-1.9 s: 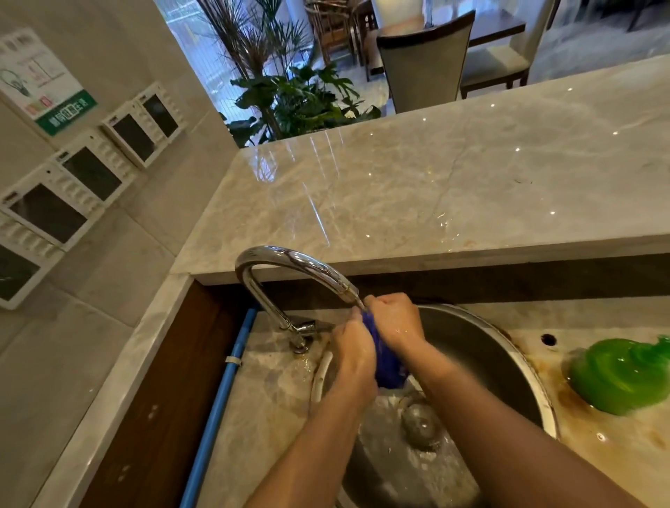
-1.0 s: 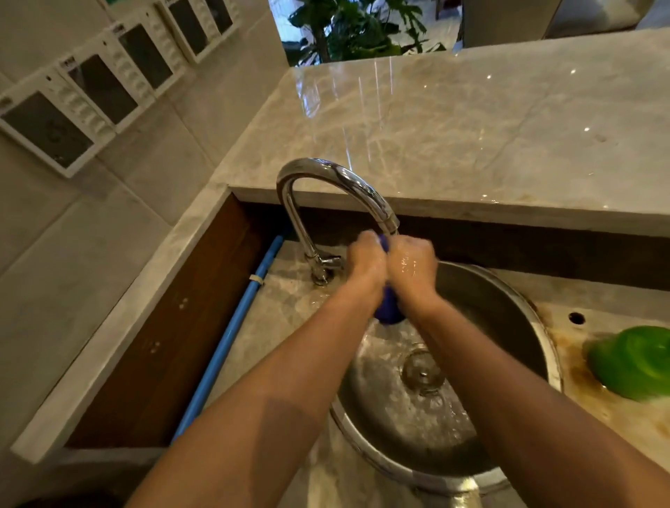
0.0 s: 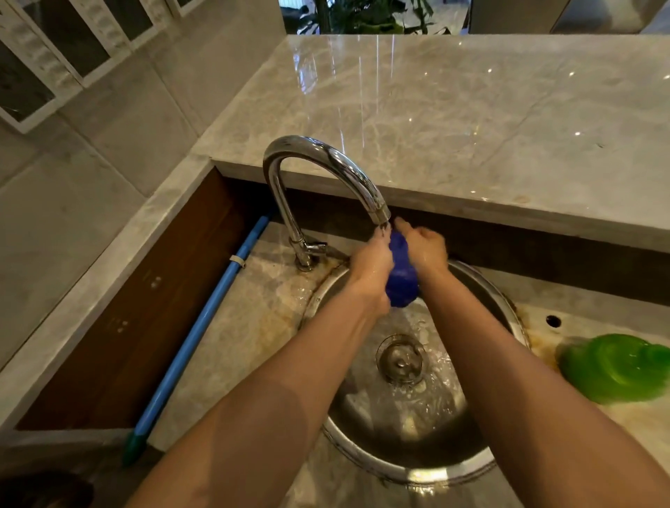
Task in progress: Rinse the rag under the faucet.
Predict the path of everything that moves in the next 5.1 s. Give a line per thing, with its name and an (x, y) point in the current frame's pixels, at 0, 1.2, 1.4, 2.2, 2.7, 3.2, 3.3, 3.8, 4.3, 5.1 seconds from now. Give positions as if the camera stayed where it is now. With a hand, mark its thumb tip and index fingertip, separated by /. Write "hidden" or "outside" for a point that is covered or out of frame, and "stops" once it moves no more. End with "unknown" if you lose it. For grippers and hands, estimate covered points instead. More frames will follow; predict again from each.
blue rag: (401, 272) (402, 295) (396, 247) (382, 270) (392, 283) (392, 282) (393, 282) (377, 268) (390, 248) (393, 290)
left hand: (389, 230)/(397, 243) (381, 223)/(398, 240) (378, 228)/(378, 236) (375, 225)/(370, 248) (396, 256)/(392, 253) (381, 249)/(381, 246) (379, 247)/(382, 245) (379, 237)/(397, 253) (388, 246)/(403, 259) (387, 247)/(404, 260)
right hand: (396, 220)/(394, 232) (384, 220)/(381, 214) (390, 225)/(382, 235) (397, 244)/(385, 249) (402, 262)/(395, 262) (409, 258)/(402, 255) (410, 252)/(391, 254) (393, 231)/(378, 252) (397, 228)/(381, 251) (404, 229)/(390, 248)

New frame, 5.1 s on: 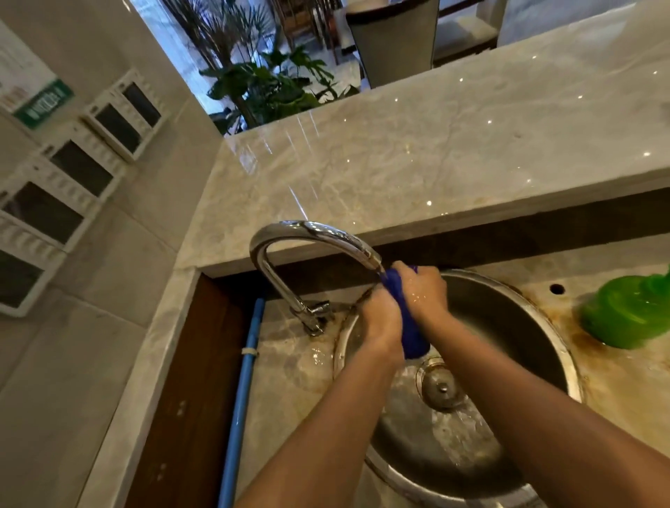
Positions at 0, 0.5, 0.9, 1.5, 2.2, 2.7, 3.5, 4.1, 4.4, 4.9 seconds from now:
blue rag: (407, 319) (381, 321) (390, 328) (384, 325) (397, 309) (396, 303) (390, 306) (387, 311) (392, 295) (395, 296)
left hand: (385, 283)/(405, 288) (361, 277)/(373, 283) (368, 287)/(384, 292) (345, 278)/(358, 285) (373, 298)/(391, 307) (370, 271)/(383, 277) (366, 280)/(382, 278) unknown
right hand: (392, 261)/(387, 283) (378, 279)/(371, 299) (378, 280)/(376, 302) (378, 296)/(375, 309) (387, 270)/(386, 277) (385, 260)/(384, 270) (380, 276)/(379, 290) (357, 280)/(357, 285) (394, 265)/(387, 280) (383, 276)/(383, 279)

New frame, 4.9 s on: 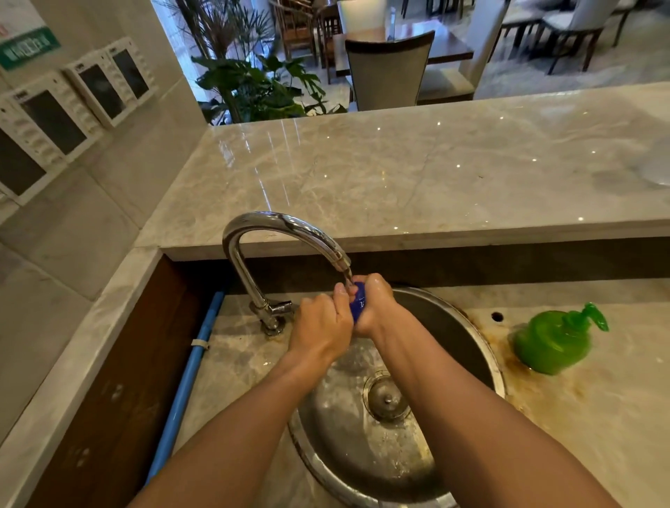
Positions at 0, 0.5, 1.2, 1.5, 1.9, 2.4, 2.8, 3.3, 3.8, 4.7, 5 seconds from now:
blue rag: (358, 301) (350, 296) (357, 301) (363, 305) (363, 316) (358, 315) (363, 314) (361, 326) (358, 343) (346, 320) (365, 331)
left hand: (341, 283)/(348, 317) (347, 276)/(346, 291) (321, 279)/(337, 279) (341, 277)/(350, 280) (345, 278)/(357, 286) (334, 268)/(348, 281) (337, 266)/(353, 284) (335, 266)/(354, 278) (333, 288)/(344, 299) (330, 291)/(341, 289) (342, 288)/(356, 291)
right hand: (349, 282)/(349, 283) (344, 276)/(346, 272) (373, 296)/(373, 287) (362, 284)/(367, 282) (366, 271)/(362, 284) (356, 271)/(350, 282) (356, 270)/(349, 283) (349, 260)/(336, 285) (359, 279)/(350, 295) (340, 277)/(333, 293) (362, 282)/(355, 299)

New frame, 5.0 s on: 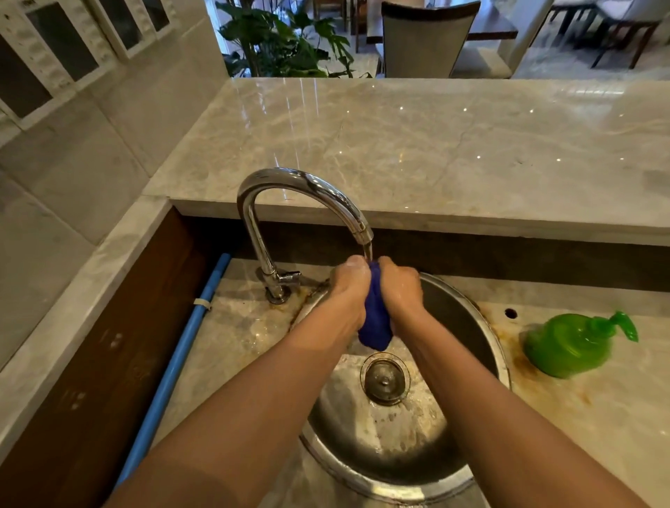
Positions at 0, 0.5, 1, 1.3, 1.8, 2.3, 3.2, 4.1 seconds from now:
blue rag: (376, 311) (375, 302) (376, 303) (379, 294) (371, 289) (377, 272) (365, 278) (377, 301)
left hand: (358, 264)/(372, 269) (355, 252)/(367, 262) (360, 252)/(372, 260) (373, 248)/(384, 257) (360, 247)/(384, 270) (353, 243)/(369, 276) (355, 255)/(349, 269) (384, 283)/(370, 262)
right hand: (379, 260)/(369, 277) (377, 251)/(366, 269) (375, 253)/(366, 269) (372, 242)/(361, 253) (378, 228)/(369, 245) (376, 241)/(373, 253) (365, 252)/(362, 256) (396, 266)/(395, 262)

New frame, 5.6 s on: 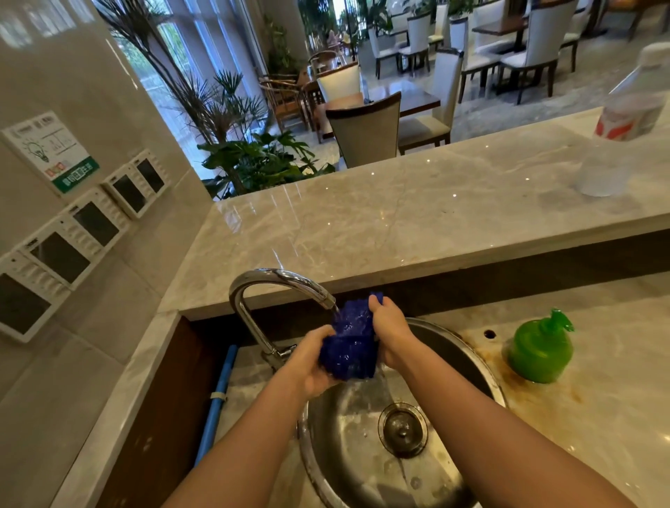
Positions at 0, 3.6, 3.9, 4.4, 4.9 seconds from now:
blue rag: (352, 340) (344, 333) (344, 334) (349, 355) (344, 339)
left hand: (342, 335)/(346, 335) (303, 302)/(319, 317) (308, 313)/(337, 328) (353, 309)/(362, 331) (314, 312)/(331, 326)
right hand: (369, 299)/(363, 300) (350, 316)/(348, 322) (349, 300)/(341, 311) (341, 313)/(342, 322) (348, 322)/(351, 325)

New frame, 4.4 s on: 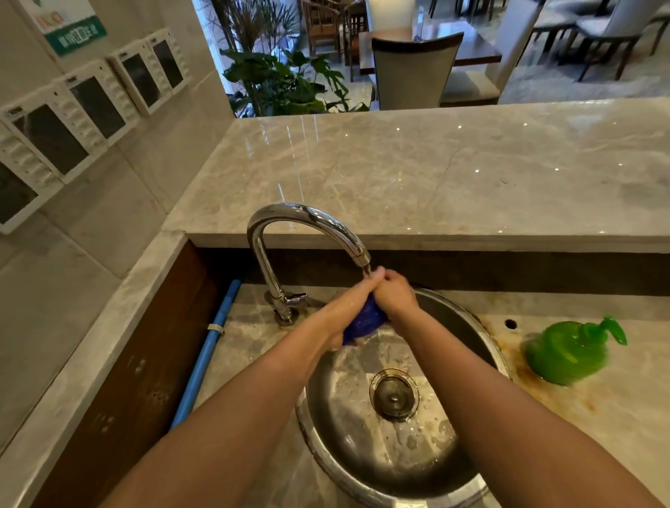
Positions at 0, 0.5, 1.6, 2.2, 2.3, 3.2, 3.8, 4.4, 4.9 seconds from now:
blue rag: (365, 318) (364, 301) (379, 264) (385, 290) (379, 285) (366, 278) (341, 307) (362, 301) (376, 301)
left hand: (383, 272)/(384, 296) (336, 266)/(349, 284) (348, 265)/(373, 275) (383, 271)/(372, 300) (379, 274)/(375, 300) (359, 272)/(375, 289) (341, 273)/(362, 282) (347, 268)/(355, 276) (367, 270)/(382, 284)
right hand: (365, 273)/(363, 283) (374, 285)/(373, 288) (361, 254)/(353, 262) (373, 263)/(366, 269) (376, 252)/(362, 266) (348, 270)/(352, 299) (343, 271)/(339, 301) (366, 275)/(357, 282) (374, 267)/(367, 283)

